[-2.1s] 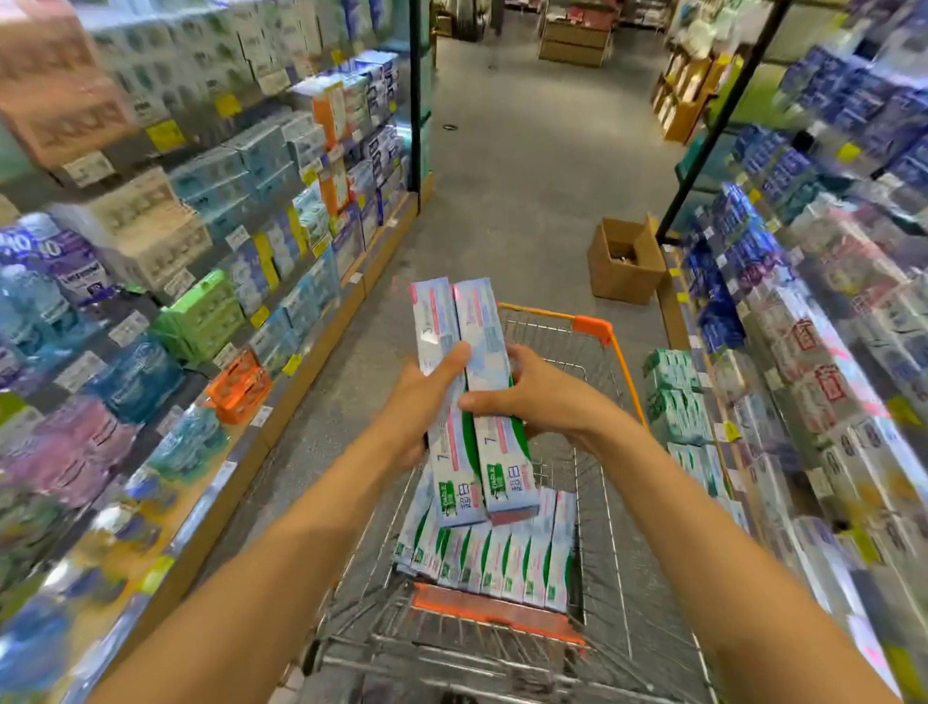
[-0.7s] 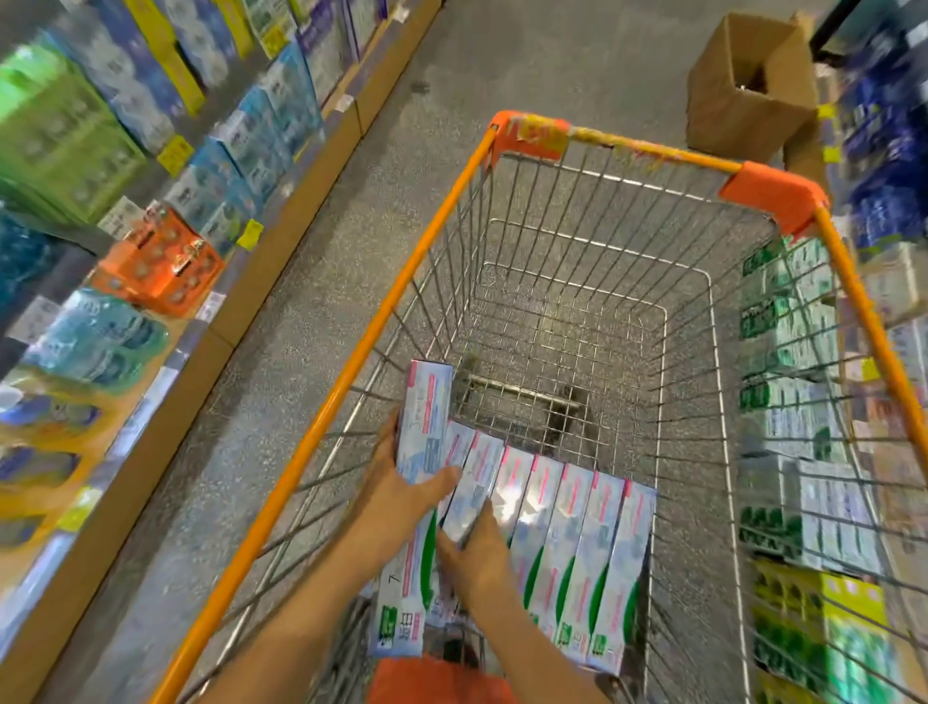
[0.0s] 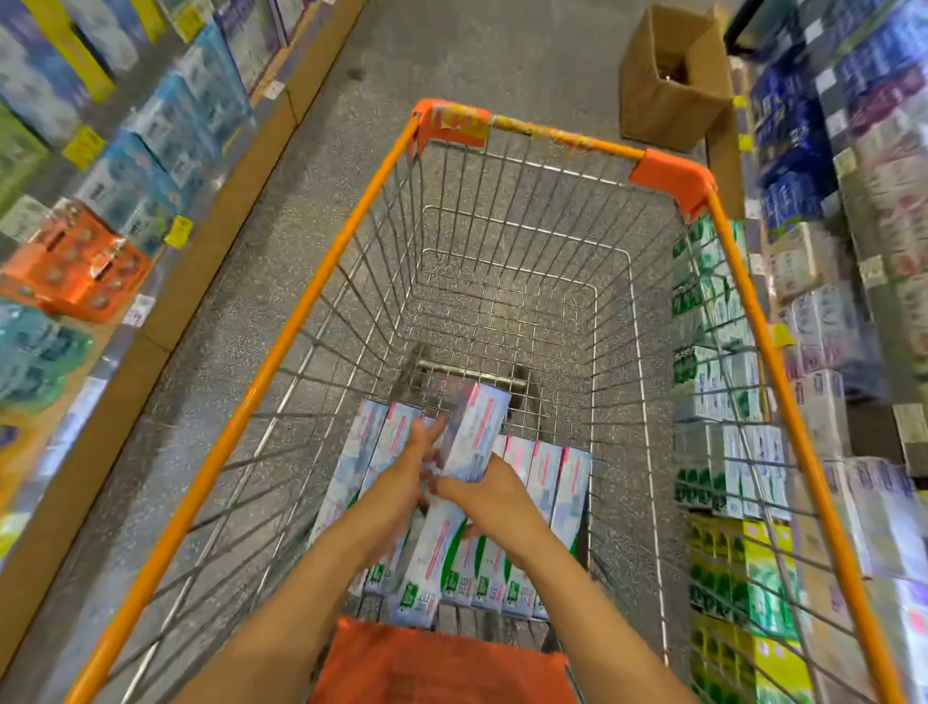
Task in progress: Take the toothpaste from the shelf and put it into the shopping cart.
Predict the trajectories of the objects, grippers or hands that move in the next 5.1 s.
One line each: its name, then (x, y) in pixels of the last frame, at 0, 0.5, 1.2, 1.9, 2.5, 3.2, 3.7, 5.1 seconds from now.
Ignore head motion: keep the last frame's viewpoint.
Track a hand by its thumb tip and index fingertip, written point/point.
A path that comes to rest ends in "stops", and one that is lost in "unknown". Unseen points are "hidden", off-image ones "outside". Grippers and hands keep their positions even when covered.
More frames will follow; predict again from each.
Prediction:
green and yellow toothpaste box: hidden hidden hidden hidden hidden outside (783, 697) hidden
green and yellow toothpaste box: hidden hidden hidden hidden hidden outside (763, 695) hidden
left hand: (419, 419)/(454, 416) (354, 454)/(346, 442) (535, 297)/(530, 335) unknown
right hand: (429, 477)/(435, 460) (418, 485)/(445, 497) (617, 407)/(655, 352) unknown

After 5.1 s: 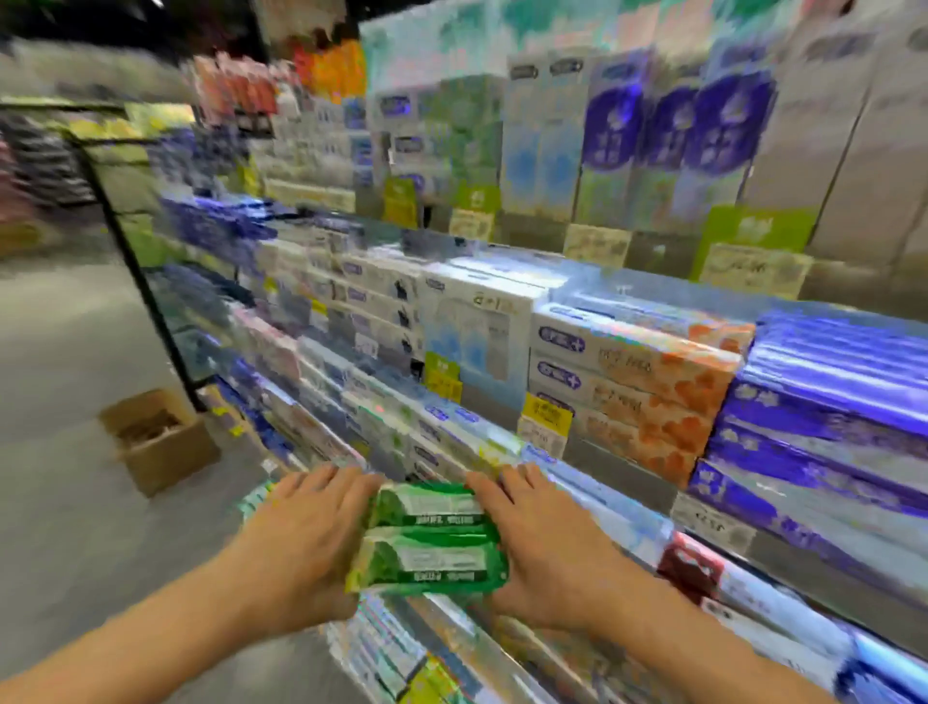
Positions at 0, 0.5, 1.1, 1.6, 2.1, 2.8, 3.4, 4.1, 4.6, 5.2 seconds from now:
green and yellow toothpaste box: (406, 507) outside hidden hidden hidden outside outside outside outside outside
green and yellow toothpaste box: (402, 560) outside hidden hidden hidden outside outside outside outside outside
left hand: (348, 616)/(368, 493) outside unknown
right hand: (459, 585)/(470, 481) outside unknown

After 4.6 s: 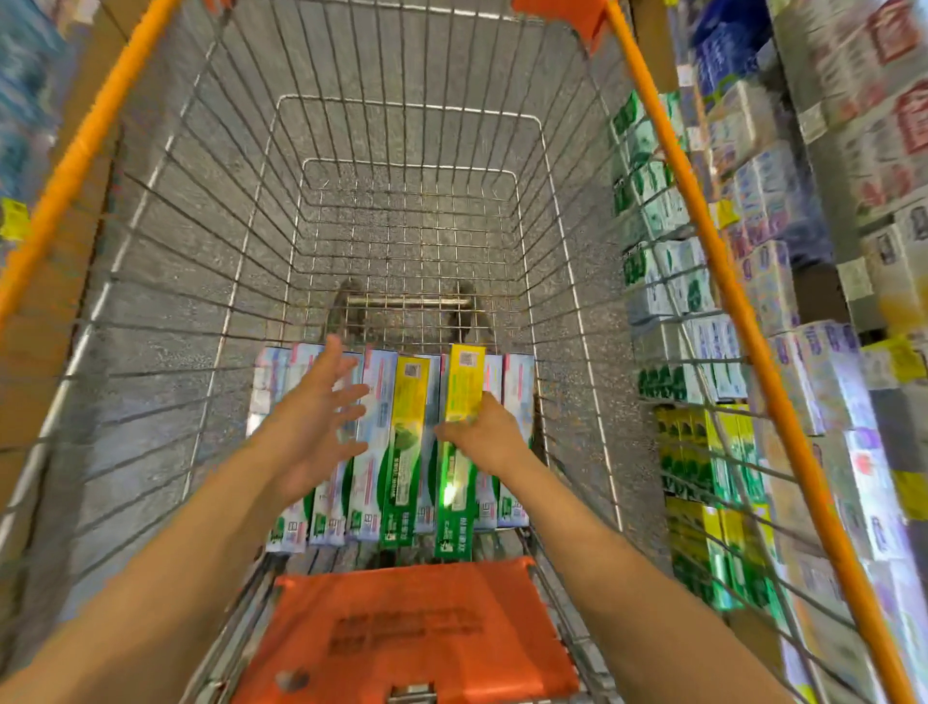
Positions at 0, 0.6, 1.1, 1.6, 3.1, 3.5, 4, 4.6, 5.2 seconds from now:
green and yellow toothpaste box: (460, 450) (430, 442) stops
green and yellow toothpaste box: hidden hidden hidden hidden (752, 590) (723, 559) (718, 555) (723, 562) outside
green and yellow toothpaste box: hidden hidden hidden hidden (734, 585) (702, 557) (695, 553) (703, 566) outside
left hand: (341, 336)/(362, 353) (378, 313)/(407, 330) unknown
right hand: (434, 424)/(465, 400) (446, 372)/(487, 384) unknown

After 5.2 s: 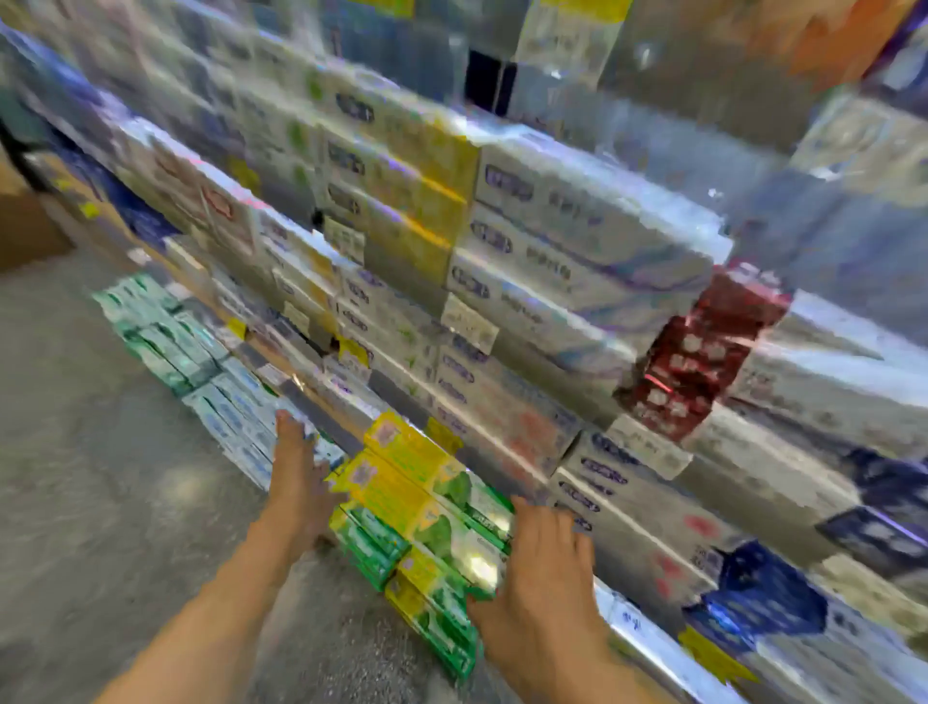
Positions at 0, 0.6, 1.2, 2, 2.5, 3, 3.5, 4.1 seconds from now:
green and yellow toothpaste box: (447, 479) hidden hidden hidden outside outside outside outside
green and yellow toothpaste box: (425, 525) hidden hidden hidden hidden hidden outside outside

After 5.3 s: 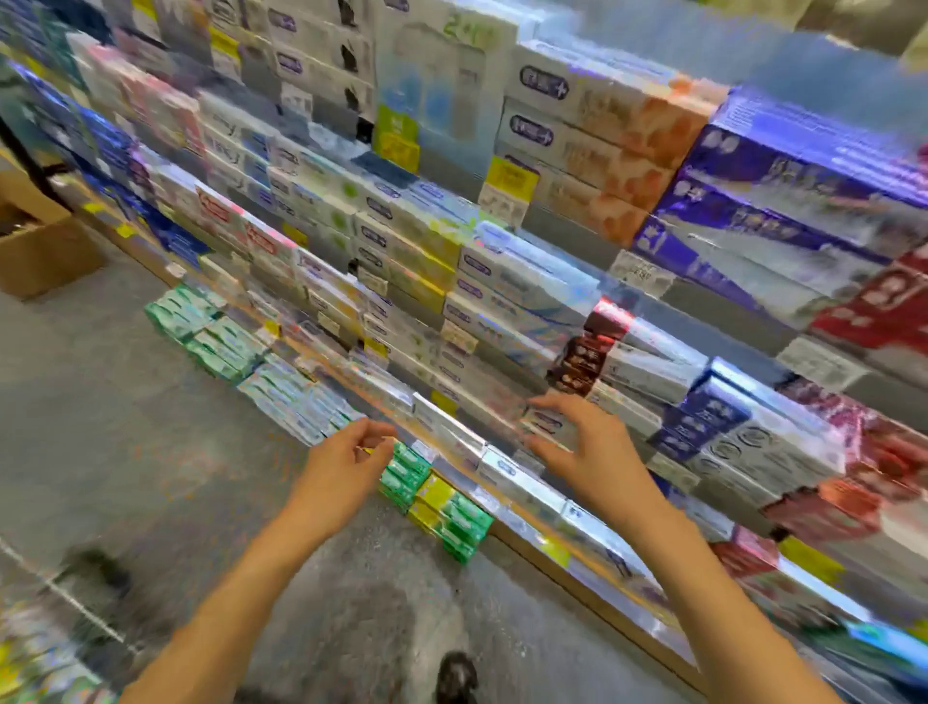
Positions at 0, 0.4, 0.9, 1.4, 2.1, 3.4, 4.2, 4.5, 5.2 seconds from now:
green and yellow toothpaste box: hidden hidden (452, 515) (448, 513) (467, 516) hidden hidden outside (1, 695)
green and yellow toothpaste box: hidden hidden (459, 503) (456, 501) (476, 502) hidden hidden outside outside
left hand: (391, 445)/(403, 440) (452, 470)/(449, 465) (447, 523)/(452, 493) (446, 523)/(463, 491) (459, 529)/(478, 500) unknown
right hand: (521, 436)/(523, 399) (522, 482)/(523, 463) (473, 519)/(482, 505) (454, 533)/(477, 504) (479, 548)/(503, 517) unknown

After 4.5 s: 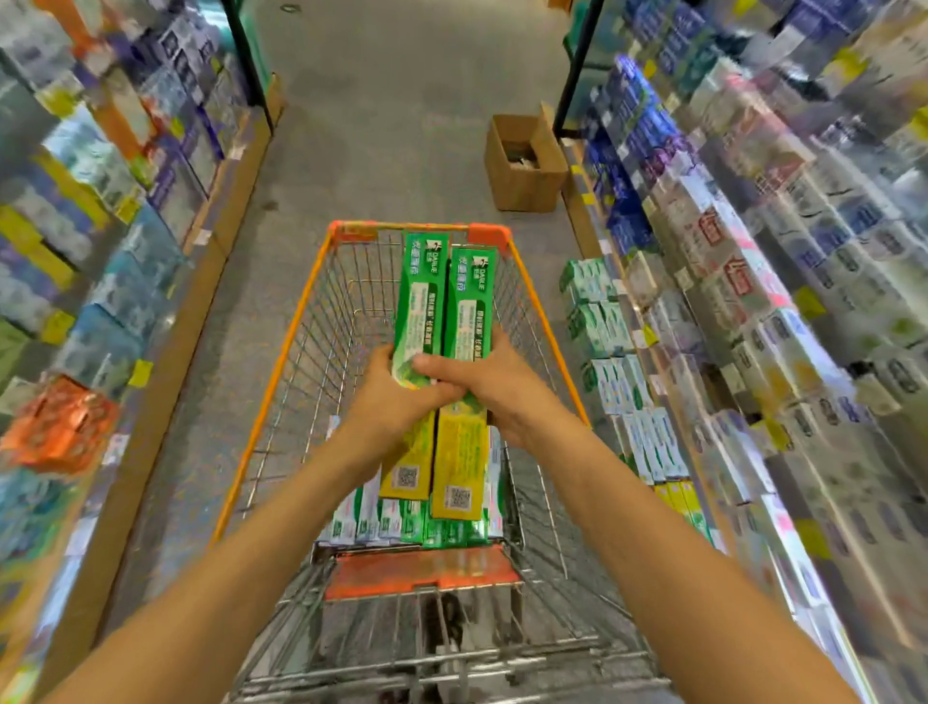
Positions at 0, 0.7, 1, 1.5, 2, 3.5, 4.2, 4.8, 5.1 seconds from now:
green and yellow toothpaste box: (465, 382) (501, 475) (495, 477) (484, 490) (470, 471) (498, 481) (498, 473) stops
green and yellow toothpaste box: (415, 364) (335, 437) (322, 443) (341, 420) (369, 444) (361, 465) (335, 456) (320, 461) (290, 513)
left hand: (464, 394)/(424, 351) (365, 436)/(336, 421) (356, 441)/(325, 429) (373, 419)/(344, 411) (399, 441)/(368, 433) (390, 457)/(363, 448) (341, 462)/(310, 431) (324, 439)/(325, 416) (386, 363)/(386, 336)
right hand: (406, 364)/(439, 332) (474, 456)/(515, 438) (475, 464)/(507, 443) (483, 499)/(452, 491) (479, 491)/(454, 479) (490, 484)/(509, 473) (313, 454)/(343, 446) (324, 448)/(332, 445) (405, 337)/(431, 299)

